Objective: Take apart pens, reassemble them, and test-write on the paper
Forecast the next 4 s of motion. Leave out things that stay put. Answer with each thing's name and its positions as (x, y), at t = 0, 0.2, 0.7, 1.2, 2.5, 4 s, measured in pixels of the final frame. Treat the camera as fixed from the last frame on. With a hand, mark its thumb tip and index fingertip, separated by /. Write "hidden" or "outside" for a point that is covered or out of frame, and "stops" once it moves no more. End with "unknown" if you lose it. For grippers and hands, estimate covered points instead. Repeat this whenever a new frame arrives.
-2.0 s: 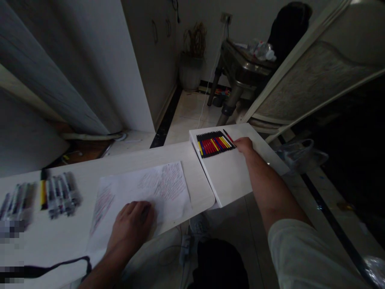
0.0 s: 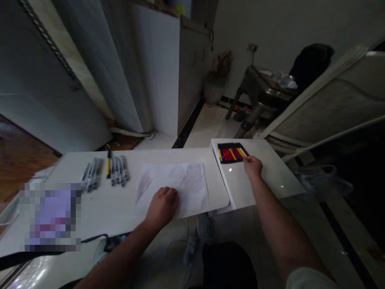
left hand: (177, 196)/(177, 197) (172, 202)/(175, 200) (149, 208)/(149, 202) (117, 182)/(116, 175) (107, 184)/(110, 186) (110, 183)/(111, 180)
right hand: (245, 159)/(243, 158) (217, 170)/(216, 170) (174, 187)/(176, 181) (173, 190)/(175, 183) stops

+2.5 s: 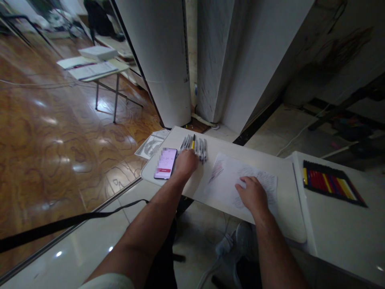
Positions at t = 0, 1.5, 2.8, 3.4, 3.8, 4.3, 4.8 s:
yellow pen barrel: (193, 145) (197, 147) (212, 159) (214, 157) (228, 165) (237, 184) (236, 183)
black pen grip section: (194, 137) (199, 136) (215, 148) (218, 145) (236, 150) (256, 173) (254, 174)
left hand: (195, 155)/(194, 156) (196, 155)/(196, 153) (208, 167)/(210, 162) (211, 167)/(212, 162) (221, 175)/(224, 175) (229, 191)/(232, 190) (229, 191)/(229, 191)
right hand: (238, 184)/(240, 179) (238, 184)/(240, 178) (238, 184)/(240, 178) (238, 183)/(239, 176) (241, 176)/(243, 172) (248, 173)/(248, 171) (252, 172)/(249, 172)

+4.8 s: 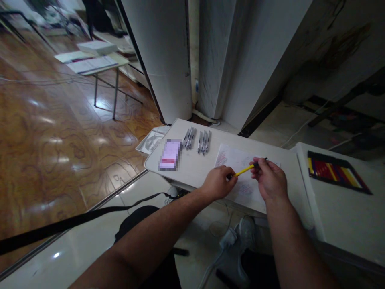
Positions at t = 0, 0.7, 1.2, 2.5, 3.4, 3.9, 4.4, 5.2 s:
black pen grip section: (260, 162) (256, 164) (255, 165) (254, 165) (250, 165) (251, 165) (252, 167) (251, 168)
right hand: (259, 158)/(255, 159) (260, 157)/(255, 159) (259, 157)/(255, 159) (259, 158)/(255, 159) (257, 159)/(251, 158) (255, 158)/(257, 162) (253, 163)/(257, 161) (252, 164)/(258, 164)

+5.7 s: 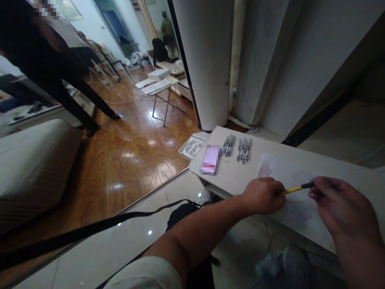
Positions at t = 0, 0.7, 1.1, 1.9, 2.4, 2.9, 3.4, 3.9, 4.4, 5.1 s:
yellow pen barrel: (292, 190) (288, 185) (292, 186) (289, 183) (288, 183) (289, 183) (288, 183) stops
black pen grip section: (308, 185) (304, 181) (308, 180) (311, 174) (311, 175) (312, 174) (311, 174) (324, 171) (353, 172) (319, 176)
left hand: (284, 197)/(284, 193) (278, 191)/(281, 191) stops
right hand: (311, 180)/(320, 180) (314, 177)/(319, 178) (316, 176)/(317, 173) (303, 179)/(304, 175) (302, 179)/(302, 173) (304, 178)/(301, 174) (300, 179)/(300, 172) (311, 176)/(309, 173) (335, 175)/(333, 171) (300, 178)/(305, 177)

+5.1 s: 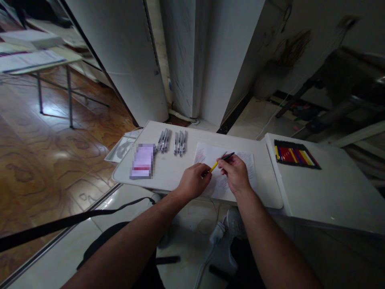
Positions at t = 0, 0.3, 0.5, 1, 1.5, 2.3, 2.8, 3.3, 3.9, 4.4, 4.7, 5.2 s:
yellow pen barrel: (213, 168) (213, 167) (214, 167) (213, 167) (213, 168) (199, 160) stops
black pen grip section: (229, 156) (230, 155) (229, 155) (241, 152) (249, 151) (226, 157) (226, 157) (224, 157) (214, 161) (208, 166) stops
thin ink refill: hidden hidden hidden (223, 160) (229, 158) (216, 167) (215, 167) (215, 162) (198, 152) (198, 155) stops
left hand: (209, 175)/(210, 174) (209, 175)/(210, 174) (209, 175)/(210, 174) (209, 175)/(211, 174) (209, 174)/(211, 173) (198, 168)/(197, 164) (201, 165)/(201, 164) (211, 172)/(212, 171) (197, 164)/(198, 165) stops
right hand: (218, 161)/(222, 159) (218, 160)/(223, 159) (219, 159)/(223, 159) (228, 155)/(233, 154) (234, 152)/(239, 154) (217, 162)/(222, 161) (216, 161)/(221, 161) (214, 162)/(218, 161) (210, 169)/(211, 167) (209, 171)/(212, 165) (209, 172)/(211, 165) (207, 173)/(207, 165)

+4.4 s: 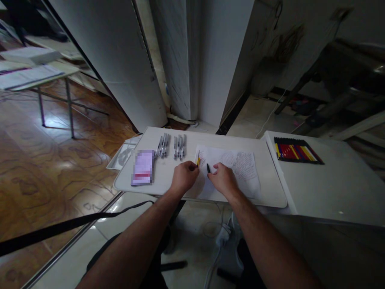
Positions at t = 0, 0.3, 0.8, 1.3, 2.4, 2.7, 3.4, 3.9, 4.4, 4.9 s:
thin ink refill: (198, 158) (200, 158) (201, 159) (204, 159) (212, 165) (213, 167) (203, 158) (204, 161) (209, 162) (216, 166)
left hand: (197, 169)/(198, 169) (198, 169)/(199, 169) (198, 170)/(200, 169) (201, 170)/(202, 170) (208, 174)/(211, 173) (209, 176)/(212, 175) (201, 168)/(201, 168) (201, 171)/(201, 171) (206, 172)/(207, 173) (208, 174)/(209, 175)
right hand: (210, 174)/(213, 167) (210, 174)/(212, 167) (208, 175)/(207, 167) (210, 170)/(209, 165) (214, 163)/(215, 157) (216, 159)/(218, 155) (215, 168)/(216, 166) (215, 169)/(216, 167) (210, 166)/(211, 166) (215, 166)/(215, 168)

